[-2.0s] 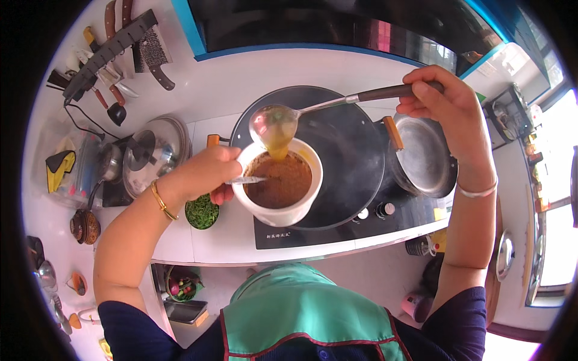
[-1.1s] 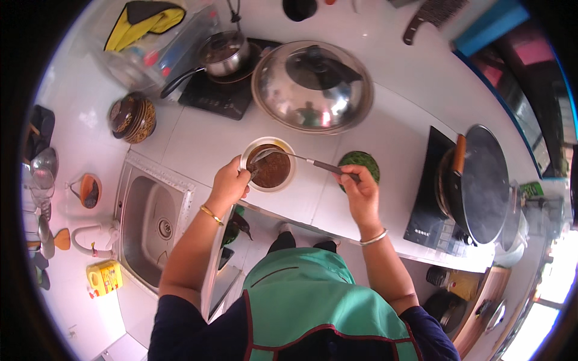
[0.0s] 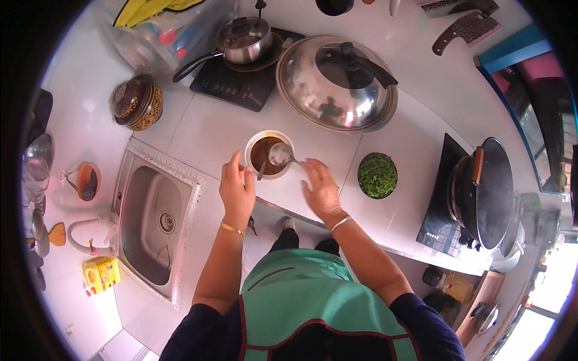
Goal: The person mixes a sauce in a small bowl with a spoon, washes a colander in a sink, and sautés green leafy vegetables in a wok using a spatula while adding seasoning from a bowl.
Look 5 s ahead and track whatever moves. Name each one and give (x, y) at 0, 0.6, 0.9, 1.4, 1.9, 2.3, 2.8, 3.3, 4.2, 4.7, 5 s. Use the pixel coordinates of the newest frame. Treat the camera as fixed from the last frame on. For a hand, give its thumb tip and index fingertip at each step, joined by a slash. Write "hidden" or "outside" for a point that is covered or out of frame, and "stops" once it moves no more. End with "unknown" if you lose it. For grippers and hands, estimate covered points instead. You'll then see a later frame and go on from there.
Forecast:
slotted steel spatula: hidden hidden hidden hidden hidden hidden (167, 337) (412, 263) (410, 179) (521, 190) (524, 208)
small steel bowl: (377, 175) (377, 175) (377, 175) (377, 175) (377, 175) (377, 175) (377, 175) (376, 177) (373, 182) (489, 172) (495, 175)
chopped green stems: (377, 175) (377, 175) (377, 175) (377, 175) (377, 175) (377, 175) (377, 175) (377, 177) (375, 181) (497, 177) (503, 192)
left hand: (248, 171)/(240, 153) (248, 165)/(232, 140) (119, 227)/(109, 216) unknown
right hand: (307, 183)/(303, 165) (255, 162)/(242, 143) (108, 216)/(99, 206) unknown

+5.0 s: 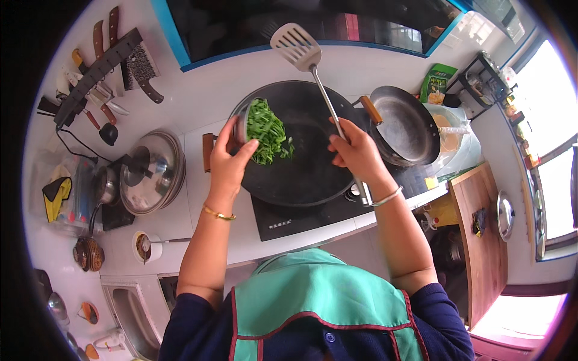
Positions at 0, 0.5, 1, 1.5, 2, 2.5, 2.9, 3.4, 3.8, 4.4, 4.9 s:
slotted steel spatula: (330, 108) (367, 152) (357, 202) (358, 192) (325, 150) (358, 163) (335, 172) (342, 143) (346, 146) (347, 148) (347, 181)
small steel bowl: (250, 128) (288, 122) (267, 138) (261, 128) (254, 123) (247, 125) (244, 132) (266, 117) (278, 109) (274, 113) (254, 121)
chopped green stems: (266, 133) (303, 151) (303, 154) (304, 160) (284, 150) (295, 153) (288, 152) (293, 150) (298, 155) (296, 157) (292, 148)
left hand: (256, 142)/(237, 117) (272, 153)/(272, 114) (255, 155)/(247, 119) (249, 150)/(232, 114) (247, 145)/(225, 114) (241, 151)/(218, 119) (245, 155)/(221, 124) (263, 146)/(256, 108) (258, 142)/(268, 98) (260, 148)/(261, 104) (250, 152)/(242, 110)
right hand: (333, 140)/(331, 124) (371, 182)/(372, 147) (387, 235)/(372, 210) (372, 230)/(375, 213) (328, 167)/(324, 159) (366, 175)/(360, 170) (349, 185)/(343, 181) (350, 153)/(345, 148) (350, 149)/(344, 145) (357, 154)/(349, 150) (368, 183)/(356, 181)

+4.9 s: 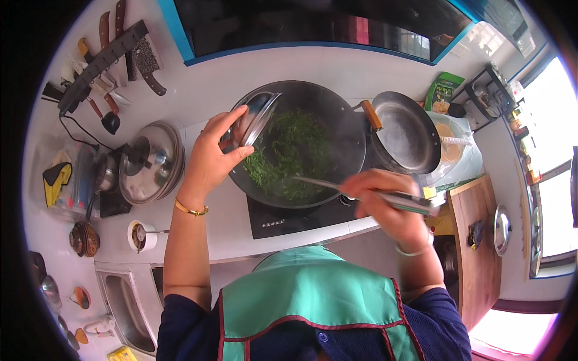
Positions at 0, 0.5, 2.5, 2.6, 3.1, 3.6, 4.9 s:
slotted steel spatula: (343, 189) (378, 171) (303, 186) (299, 182) stops
small steel bowl: (253, 121) (228, 130) (256, 125) (270, 120) (277, 107) (250, 102) (307, 258)
chopped green stems: (287, 153) (284, 153) (284, 165) stops
left hand: (248, 150)/(244, 108) (203, 144)/(199, 128) (228, 136)/(228, 119) (244, 132)/(243, 111) (262, 125)/(253, 95) (242, 128)/(224, 96) (346, 262)/(345, 252)
right hand: (363, 194)/(352, 191) (409, 183)/(397, 177) (329, 203)/(309, 194) (320, 143)/(301, 135) (295, 122)/(286, 111) (298, 127)/(296, 125) (381, 252)/(384, 245)

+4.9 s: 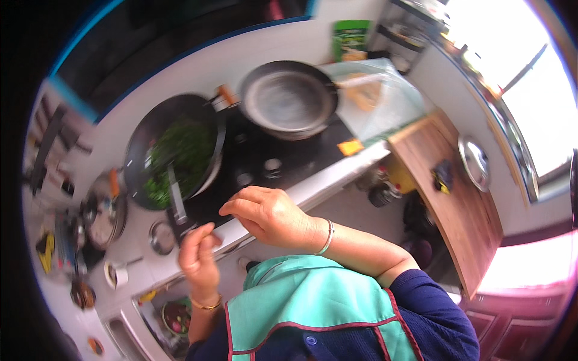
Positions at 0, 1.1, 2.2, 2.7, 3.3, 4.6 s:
pale blue mesh food cover: (375, 95) (374, 95) (465, 154) stops
yellow plastic colander: hidden (391, 75) (391, 75) (391, 75) (400, 73) (104, 165)
chopped green leaves: hidden hidden (397, 75) (397, 75) (400, 71) (96, 169)
left hand: (208, 240)/(210, 231) (383, 78)/(383, 70) (489, 144)/(496, 143) (425, 93)/(422, 87) (389, 75)/(383, 66) (106, 211)/(97, 189)
right hand: (237, 222)/(230, 213) (410, 88)/(402, 86) (487, 152)/(487, 146) (443, 104)/(438, 102) (407, 91)/(403, 88) (187, 206)/(169, 196)

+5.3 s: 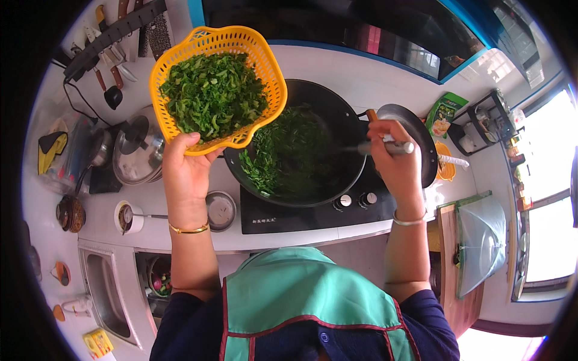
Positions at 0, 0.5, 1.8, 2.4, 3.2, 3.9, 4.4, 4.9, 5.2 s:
slotted steel spatula: (359, 149) (320, 166) (328, 178) (353, 184) (344, 159) (342, 161) (340, 167) (317, 189) (317, 189)
yellow plastic colander: (219, 90) (219, 95) (231, 99) (260, 98) (305, 116) (297, 116) (291, 116) (280, 127) (204, 180)
chopped green stems: (282, 153) (265, 166) (304, 161) (299, 169) hidden hidden hidden hidden hidden
chopped green leaves: (214, 95) (212, 100) (232, 102) (261, 97) (299, 168) (299, 168) (299, 168) (299, 168) hidden
left hand: (190, 135)/(194, 110) (197, 129)/(202, 108) (199, 135)/(202, 117) (223, 123)/(218, 92) (250, 121)/(282, 100) (257, 126)/(285, 107) (244, 134)/(246, 96) (239, 150)/(240, 119) (198, 202)/(191, 165)
right hand: (375, 138)/(374, 129) (368, 179)/(350, 175) (357, 194)/(345, 191) (374, 201)/(367, 194) (346, 171)/(340, 169) (349, 178)/(344, 174) (346, 184)/(343, 179) (341, 220)/(329, 205) (210, 179)/(211, 156)

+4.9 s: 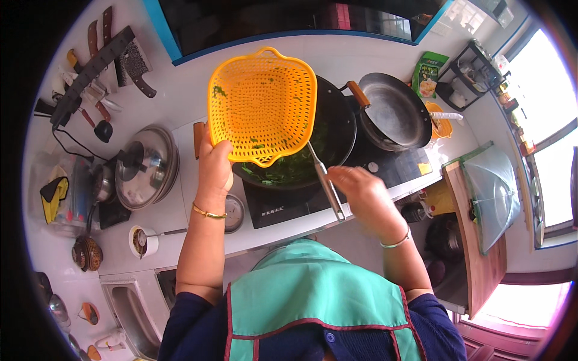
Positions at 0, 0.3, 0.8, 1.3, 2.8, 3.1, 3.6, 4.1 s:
slotted steel spatula: (319, 167) (319, 167) hidden hidden (309, 136) (325, 154) (309, 140) (303, 133)
yellow plastic colander: (262, 106) (200, 169) (131, 321) (148, 340) hidden (132, 311) stops
chopped green leaves: (280, 170) hidden hidden hidden (267, 144) (257, 138) (267, 131) (268, 133)
left hand: (229, 144)/(224, 115) (200, 204)/(186, 170) (152, 330)/(141, 322) (162, 341)/(159, 346) (195, 161)/(200, 151) (224, 150)/(228, 141) (196, 140)/(199, 132) (201, 145)/(204, 138)
right hand: (345, 188)/(329, 176) (205, 173)/(202, 151) (127, 323)/(126, 319) (149, 331)/(148, 329) (320, 161)/(326, 147) (346, 176)/(334, 168) (323, 154)/(311, 151) (312, 149)/(300, 141)

